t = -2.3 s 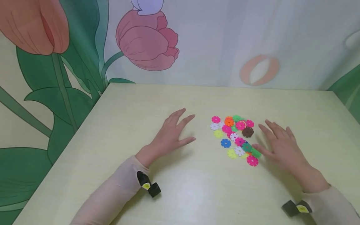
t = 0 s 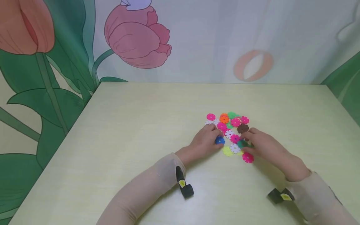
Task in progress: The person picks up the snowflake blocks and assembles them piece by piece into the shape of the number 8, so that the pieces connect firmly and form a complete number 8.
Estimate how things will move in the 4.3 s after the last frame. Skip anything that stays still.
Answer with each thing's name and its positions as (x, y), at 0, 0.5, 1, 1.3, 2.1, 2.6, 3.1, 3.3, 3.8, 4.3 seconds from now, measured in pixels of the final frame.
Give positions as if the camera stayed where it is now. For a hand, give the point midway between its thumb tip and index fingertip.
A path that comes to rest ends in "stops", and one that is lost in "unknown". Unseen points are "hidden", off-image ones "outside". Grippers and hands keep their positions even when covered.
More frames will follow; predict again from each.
light blue snowflake block: (220, 141) (219, 141) (220, 136) (218, 137) (211, 139) (211, 140) (210, 142) (209, 142) (204, 139) (203, 139)
dark green snowflake block: (242, 144) (242, 143) (241, 142) (240, 141) (222, 138) (220, 140) (218, 140) (217, 140) (212, 138) (211, 138)
left hand: (219, 139) (218, 138) (220, 134) (218, 135) (211, 137) (212, 138) (213, 140) (213, 140) (207, 137) (209, 137)
right hand: (237, 144) (237, 144) (235, 141) (236, 141) (220, 140) (217, 140) (216, 141) (217, 142) (230, 133) (231, 139)

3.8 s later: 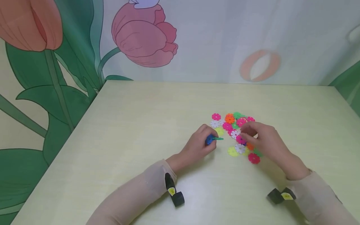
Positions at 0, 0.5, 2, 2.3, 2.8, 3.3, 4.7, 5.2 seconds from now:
pink snowflake block: (241, 139) (240, 139) (228, 145) (227, 146) (224, 145) (220, 141) stops
white snowflake block: (240, 148) (240, 148) (240, 148) (240, 148) (240, 148) (240, 148) (236, 149) (228, 146)
left hand: (213, 138) (215, 137) (217, 143) (219, 143) (221, 142) (218, 139) stops
right hand: (236, 134) (237, 140) (223, 142) (222, 142) (222, 142) (231, 140) (232, 146) (227, 146)

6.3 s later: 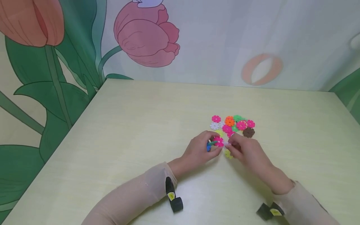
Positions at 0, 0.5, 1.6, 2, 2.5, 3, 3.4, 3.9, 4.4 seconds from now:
light blue snowflake block: (209, 148) hidden hidden hidden hidden hidden hidden hidden (202, 167)
pink snowflake block: (219, 142) (217, 145) (210, 141) (210, 141) (211, 141) (210, 142) (211, 145) (213, 144) (211, 148)
white snowflake block: (227, 144) (224, 146) (219, 142) (220, 142) (220, 143) (220, 143) (221, 146) (221, 143) (217, 147)
yellow snowflake block: (229, 154) (229, 154) (231, 153) (229, 149) (229, 146) (227, 147) (228, 149) (229, 143) (224, 146)

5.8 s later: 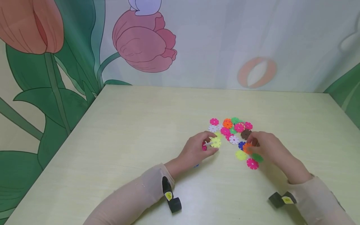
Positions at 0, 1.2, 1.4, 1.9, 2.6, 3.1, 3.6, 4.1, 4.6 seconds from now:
light blue snowflake block: (196, 165) (197, 167) (197, 168) (202, 172) (209, 178) (204, 176) (204, 174) stops
pink snowflake block: (205, 148) (206, 148) (205, 149) (206, 150) (210, 162) (204, 161) hidden hidden hidden
yellow snowflake block: (215, 142) (216, 143) (216, 144) (216, 145) (214, 146) (208, 143) stops
orange snowflake block: (247, 148) (225, 146) (224, 146) (223, 146) (224, 144) (219, 143) (218, 142) stops
right hand: (242, 146) (224, 149) (223, 148) (221, 148) (221, 147) (227, 143) (238, 133) (234, 127) (236, 127)

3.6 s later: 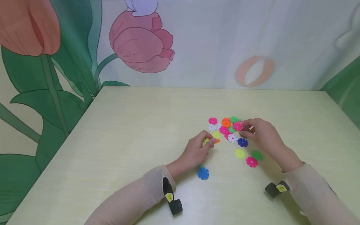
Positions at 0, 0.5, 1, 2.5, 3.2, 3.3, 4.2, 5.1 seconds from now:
orange snowflake block: (217, 141) (217, 140) (216, 139) (216, 142) (212, 144) (210, 144) stops
pink snowflake block: (238, 126) (237, 126) (238, 127) (221, 143) (219, 142) (218, 142) (214, 141) (214, 141)
right hand: (236, 132) (233, 126) (235, 126) (218, 138) (217, 138) (218, 138) (236, 140) (235, 141)

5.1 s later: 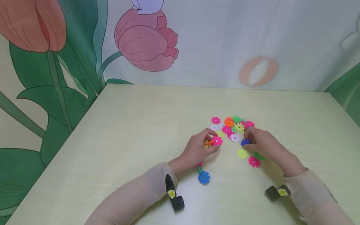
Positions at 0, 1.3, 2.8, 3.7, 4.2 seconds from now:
light blue snowflake block: (204, 178) (204, 179) (220, 182) stops
dark green snowflake block: (201, 170) (201, 171) (213, 178) stops
pink snowflake block: (200, 164) (200, 164) (205, 172) stops
pink snowflake block: (217, 141) (216, 142) (208, 140) stops
dark blue snowflake block: (245, 143) (224, 143) (219, 139) stops
right hand: (238, 142) (221, 145) (231, 135) (244, 135) (242, 133)

